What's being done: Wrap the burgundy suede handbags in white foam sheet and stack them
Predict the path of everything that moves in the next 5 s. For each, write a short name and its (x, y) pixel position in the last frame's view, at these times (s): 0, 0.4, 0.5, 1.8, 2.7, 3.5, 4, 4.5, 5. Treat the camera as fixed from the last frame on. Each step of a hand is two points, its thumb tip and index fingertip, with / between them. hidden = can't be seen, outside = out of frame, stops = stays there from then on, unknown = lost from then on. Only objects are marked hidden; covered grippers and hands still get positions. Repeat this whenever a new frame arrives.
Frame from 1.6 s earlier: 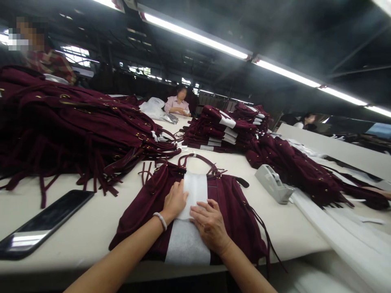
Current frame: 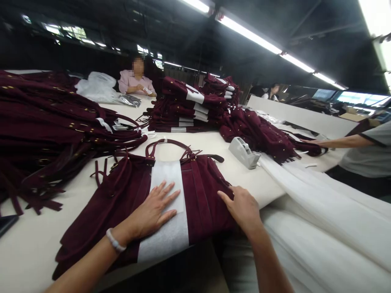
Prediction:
burgundy suede handbag: (160, 205) (157, 211) (156, 211) (160, 208) (162, 215) (174, 201) (180, 206) (179, 200) (176, 204)
left hand: (175, 212)/(181, 192) (175, 211)/(180, 192) (175, 212)/(180, 192) (171, 215)/(177, 194) (172, 220)/(176, 196) (124, 188)/(116, 184) (116, 175)/(118, 178) (113, 184)/(110, 183) (125, 196)/(128, 182)
right hand: (220, 192)/(226, 190) (224, 186)/(224, 195) (225, 193)/(224, 200) (213, 170)/(214, 167) (194, 161)/(202, 153) (155, 196)/(158, 179) stops

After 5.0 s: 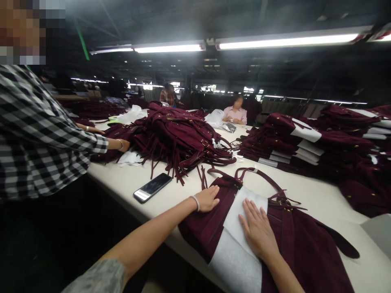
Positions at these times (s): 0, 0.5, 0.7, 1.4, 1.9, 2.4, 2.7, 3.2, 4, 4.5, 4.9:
burgundy suede handbag: (260, 240) (243, 233) (245, 228) (244, 230) (254, 241) (255, 245) (251, 245) (241, 231) stops
white foam sheet strip: (243, 239) (244, 240) (245, 236) (244, 235) (243, 241) (241, 244) (239, 242) (236, 236) (242, 232) stops
left hand: (219, 199)/(221, 189) (194, 199)/(192, 200) (202, 210)/(195, 202) (184, 208)/(186, 207) (218, 204)/(225, 195) (222, 199)/(219, 183) (222, 202)/(228, 190) (245, 233)/(247, 213) (240, 229)/(252, 220) stops
right hand: (240, 216)/(243, 202) (239, 217)/(243, 202) (239, 217)/(243, 202) (237, 217)/(241, 202) (238, 215)/(240, 201) (238, 214)/(240, 200) (239, 214)/(240, 200) (249, 232)/(246, 214) outside outside outside

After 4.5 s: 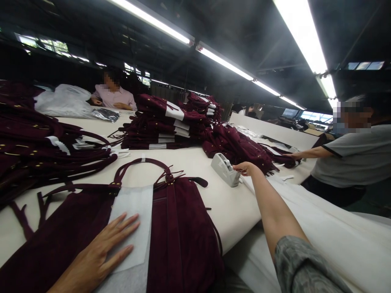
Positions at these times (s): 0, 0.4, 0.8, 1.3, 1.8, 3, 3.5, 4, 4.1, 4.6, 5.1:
piece of clear tape: hidden (238, 167) (243, 175) (241, 180) (202, 220) (138, 265) (137, 266) (126, 279) (127, 279) (131, 273) (131, 273)
left hand: (129, 247)/(139, 223) (129, 247)/(138, 223) (127, 247)/(138, 223) (129, 248)/(139, 223) (130, 252)/(139, 227) (125, 256)/(136, 231) (119, 253)/(135, 236) (130, 262)/(136, 232) (130, 260)/(136, 232) (127, 243)/(137, 227) (122, 233)/(136, 222)
right hand: (233, 165)/(234, 167) (239, 162)/(241, 165) (243, 174)/(246, 178) (242, 180)/(245, 186) (200, 217)/(203, 212) (119, 271)/(131, 268) (125, 271)/(124, 288) outside outside (187, 273)/(188, 268) (238, 165)/(238, 170)

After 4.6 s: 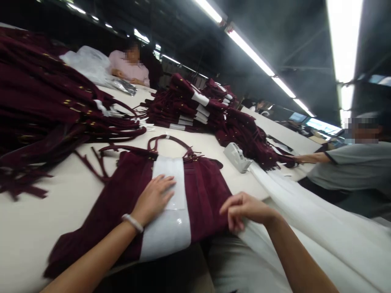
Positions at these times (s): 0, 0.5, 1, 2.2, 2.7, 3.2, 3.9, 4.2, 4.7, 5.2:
piece of clear tape: hidden hidden (254, 154) (225, 171) (152, 217) (155, 211) (155, 214) (157, 213) (156, 218) hidden
left hand: (173, 192)/(176, 184) (164, 186)/(174, 180) (164, 186)/(174, 180) (168, 188)/(175, 183) (156, 196)/(167, 179) (157, 197)/(167, 181) (156, 197)/(167, 182) (163, 200)/(168, 184) (164, 200)/(168, 185) (163, 197)/(172, 181)
right hand: (230, 208)/(224, 210) (250, 154)/(249, 159) (254, 154)/(255, 156) (229, 170)/(227, 169) (150, 208)/(157, 211) (155, 204)/(163, 202) (157, 211)/(163, 205) (158, 211)/(161, 211) (158, 224)/(165, 223) (167, 172)/(167, 162)

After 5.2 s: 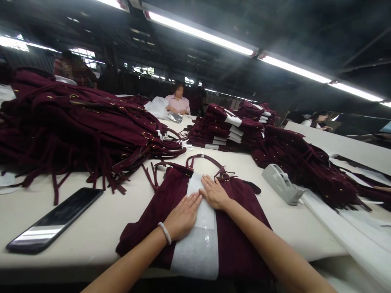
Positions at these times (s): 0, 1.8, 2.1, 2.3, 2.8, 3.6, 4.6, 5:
burgundy suede handbag: (199, 221) (216, 211) (234, 175) (221, 167) (202, 219) (199, 224) (199, 219) (198, 217)
white foam sheet strip: (198, 223) (208, 202) (253, 162) (225, 164) (209, 217) (207, 226) (211, 220) (213, 220)
left hand: (196, 213)/(204, 199) (196, 181)/(190, 174) (286, 136)/(292, 134) (282, 190)/(280, 186) (245, 283)/(245, 276) (179, 270)/(185, 240) (154, 178)/(155, 185) (154, 187)/(158, 181)
right hand: (201, 189)/(202, 179) (209, 191)/(206, 183) unknown

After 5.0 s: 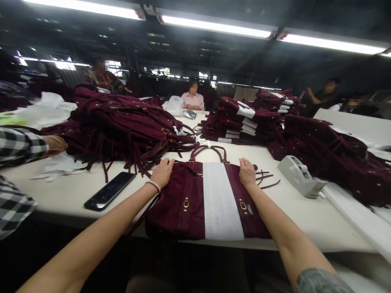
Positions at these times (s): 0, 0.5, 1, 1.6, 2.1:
left hand: (171, 172)/(175, 167) (187, 188)/(182, 174) (198, 190)/(193, 197) (214, 212)/(199, 213) (210, 222)/(198, 228)
right hand: (241, 168)/(238, 162) (232, 172)/(233, 165) (237, 191)/(239, 196) (234, 228)/(236, 236) (231, 238)/(234, 252)

